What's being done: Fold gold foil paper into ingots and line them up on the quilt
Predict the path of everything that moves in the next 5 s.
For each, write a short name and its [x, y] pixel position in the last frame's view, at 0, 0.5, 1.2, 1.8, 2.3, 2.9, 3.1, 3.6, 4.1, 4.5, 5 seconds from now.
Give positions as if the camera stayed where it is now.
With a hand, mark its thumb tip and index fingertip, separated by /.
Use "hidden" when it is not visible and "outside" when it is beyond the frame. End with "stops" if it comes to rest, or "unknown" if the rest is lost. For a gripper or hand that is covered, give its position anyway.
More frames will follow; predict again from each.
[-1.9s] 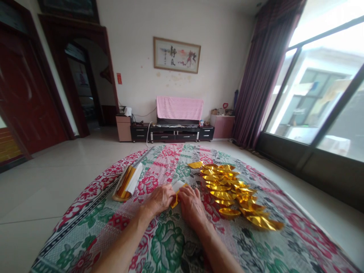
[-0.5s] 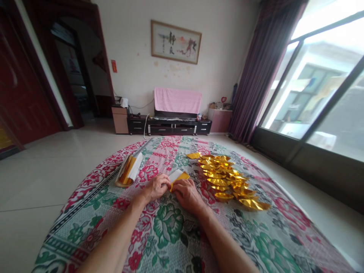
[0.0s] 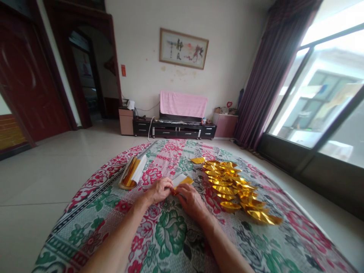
right hand: [178, 195]/[173, 193] [181, 195]/[176, 197] [181, 190]/[178, 193] [181, 188]/[179, 191] [182, 188]/[179, 189] [182, 188]/[180, 190] [182, 188]/[179, 190] [182, 187]/[180, 191] [183, 189]/[180, 189] stops

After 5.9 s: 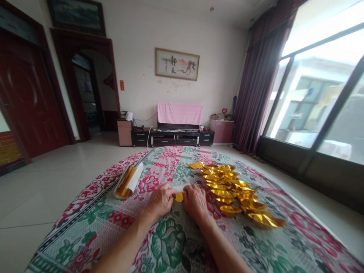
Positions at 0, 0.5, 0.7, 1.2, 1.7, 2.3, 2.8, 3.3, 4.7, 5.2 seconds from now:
left hand: [173, 196]/[176, 198] [177, 197]/[177, 198] [178, 198]/[178, 199] [179, 198]/[181, 200] [176, 196]/[179, 198] [180, 198]/[178, 198] [173, 202]/[179, 203] [174, 201]/[178, 202] [179, 199]/[181, 201] [180, 198]/[179, 202]
right hand: [186, 192]/[185, 193] [186, 192]/[185, 194] [187, 193]/[186, 195] [187, 194]/[186, 190] [191, 193]/[188, 187] [189, 200]/[181, 201] [188, 206]/[180, 207] [186, 204]/[181, 208] [192, 207]/[183, 207] [194, 205]/[185, 207]

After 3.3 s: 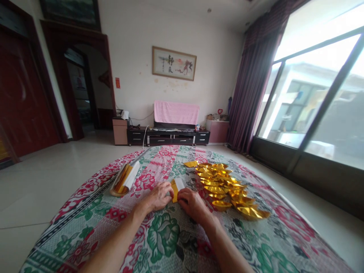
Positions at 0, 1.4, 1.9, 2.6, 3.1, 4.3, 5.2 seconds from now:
left hand: [169, 197]/[173, 198] [174, 195]/[175, 197] [175, 194]/[174, 198] [177, 193]/[174, 195] stops
right hand: [181, 199]/[176, 203] [186, 202]/[177, 203] [188, 201]/[180, 202] stops

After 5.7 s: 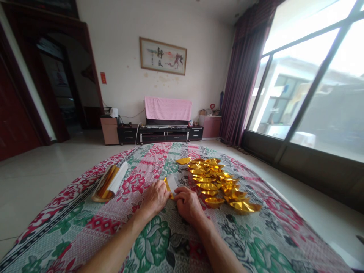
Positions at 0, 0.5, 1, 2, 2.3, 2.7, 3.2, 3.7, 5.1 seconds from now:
left hand: [168, 191]/[166, 193] [167, 190]/[165, 193] [167, 191]/[165, 194] [162, 191]/[166, 193] [165, 191]/[167, 194] [163, 192]/[166, 193] [165, 192]/[167, 193] [163, 192]/[166, 193] [160, 194]/[163, 195]
right hand: [181, 200]/[172, 202] [180, 202]/[168, 199] [173, 196]/[172, 202] [172, 194]/[169, 195] [172, 195]/[169, 195] [172, 194]/[169, 195] [171, 194]/[169, 194] [176, 197]/[171, 192] [172, 199]/[169, 198]

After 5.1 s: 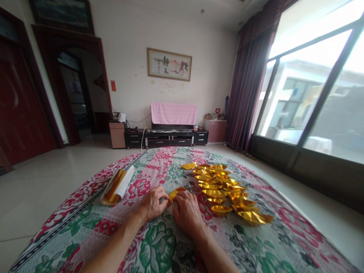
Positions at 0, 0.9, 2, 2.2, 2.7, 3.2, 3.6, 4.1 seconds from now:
right hand: [178, 205]/[175, 204] [173, 208]/[171, 201] [169, 206]/[168, 199] [169, 206]/[168, 199] [170, 208]/[169, 199] [168, 209]/[165, 203] [168, 202]/[168, 206] [172, 199]/[171, 204]

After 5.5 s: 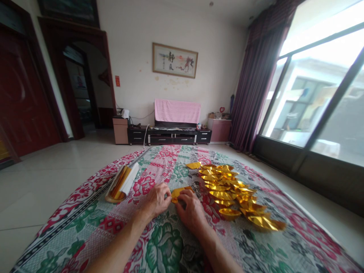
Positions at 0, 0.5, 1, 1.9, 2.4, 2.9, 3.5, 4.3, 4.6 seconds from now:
left hand: [168, 196]/[170, 198] [167, 195]/[171, 199] [163, 196]/[171, 199] [167, 196]/[170, 198] [167, 196]/[170, 198] [166, 197]/[170, 198] [166, 197]/[171, 198] [167, 193]/[171, 194] [169, 191]/[172, 190]
right hand: [180, 203]/[176, 201] [180, 202]/[177, 200] [180, 200]/[178, 203] [179, 202]/[174, 202] [179, 200]/[175, 204] [175, 197]/[177, 200] [181, 201]/[177, 201] [187, 201]/[184, 201] [186, 200]/[184, 202]

